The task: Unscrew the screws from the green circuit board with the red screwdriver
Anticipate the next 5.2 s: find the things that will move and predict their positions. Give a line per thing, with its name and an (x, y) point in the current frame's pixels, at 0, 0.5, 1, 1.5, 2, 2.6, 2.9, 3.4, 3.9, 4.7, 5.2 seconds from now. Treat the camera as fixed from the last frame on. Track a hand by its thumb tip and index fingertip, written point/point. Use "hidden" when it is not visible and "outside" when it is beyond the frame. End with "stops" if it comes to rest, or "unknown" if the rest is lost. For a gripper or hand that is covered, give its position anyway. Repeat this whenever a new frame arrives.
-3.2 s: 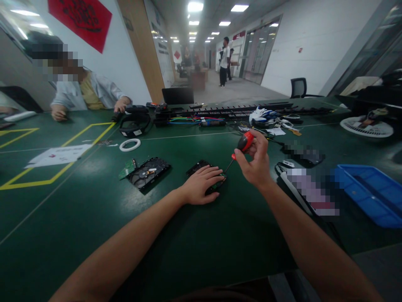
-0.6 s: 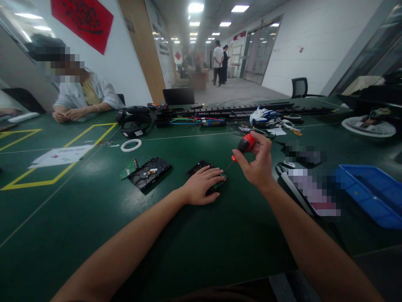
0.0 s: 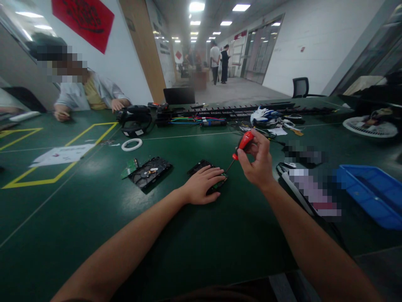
red and black screwdriver: (242, 146) (243, 147) (243, 147) (243, 147) (243, 146) (242, 146) (243, 146) (243, 146) (242, 148) (235, 150) (234, 150)
right hand: (238, 151)/(251, 131) (241, 150)/(251, 130) (237, 151)/(252, 132) (236, 152)/(252, 132) (238, 151)/(252, 131) (234, 153)/(251, 131) (238, 152)/(252, 132) (238, 151)/(252, 131) (234, 153)/(250, 131) (246, 128)/(233, 141) (246, 126)/(233, 141)

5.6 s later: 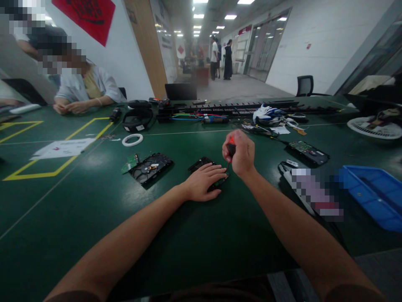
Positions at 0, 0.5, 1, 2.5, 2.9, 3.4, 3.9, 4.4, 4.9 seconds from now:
red and black screwdriver: (231, 151) (238, 149) (244, 148) (240, 149) (238, 148) (239, 148) (252, 146) (268, 146) (243, 175)
right hand: (237, 129)/(228, 143) (250, 125)/(236, 138) (264, 127)/(244, 135) (257, 123)/(238, 143) (249, 125)/(236, 134) (247, 124)/(237, 139) (279, 115)/(261, 130) (254, 131)/(265, 132) (234, 174)/(232, 173)

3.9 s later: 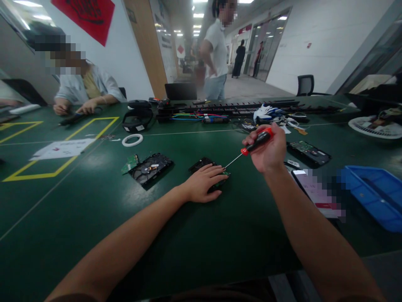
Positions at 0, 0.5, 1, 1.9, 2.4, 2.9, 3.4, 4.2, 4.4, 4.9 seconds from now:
red and black screwdriver: (253, 145) (269, 145) (243, 174) (246, 174) (247, 174) (247, 175) stops
left hand: (219, 193)/(228, 177) (219, 193)/(228, 177) (218, 192)/(227, 170) (218, 193)/(226, 176) (218, 193)/(226, 176) (220, 193)/(224, 165) (220, 193)/(226, 170) (220, 193)/(227, 175) stops
right hand: (281, 114)/(262, 129) (256, 130)/(267, 132) (234, 174)/(232, 173) (235, 173)/(235, 173) (235, 173)/(236, 174) (234, 175)/(234, 175) (235, 176)/(234, 175) (234, 175)/(233, 174) stops

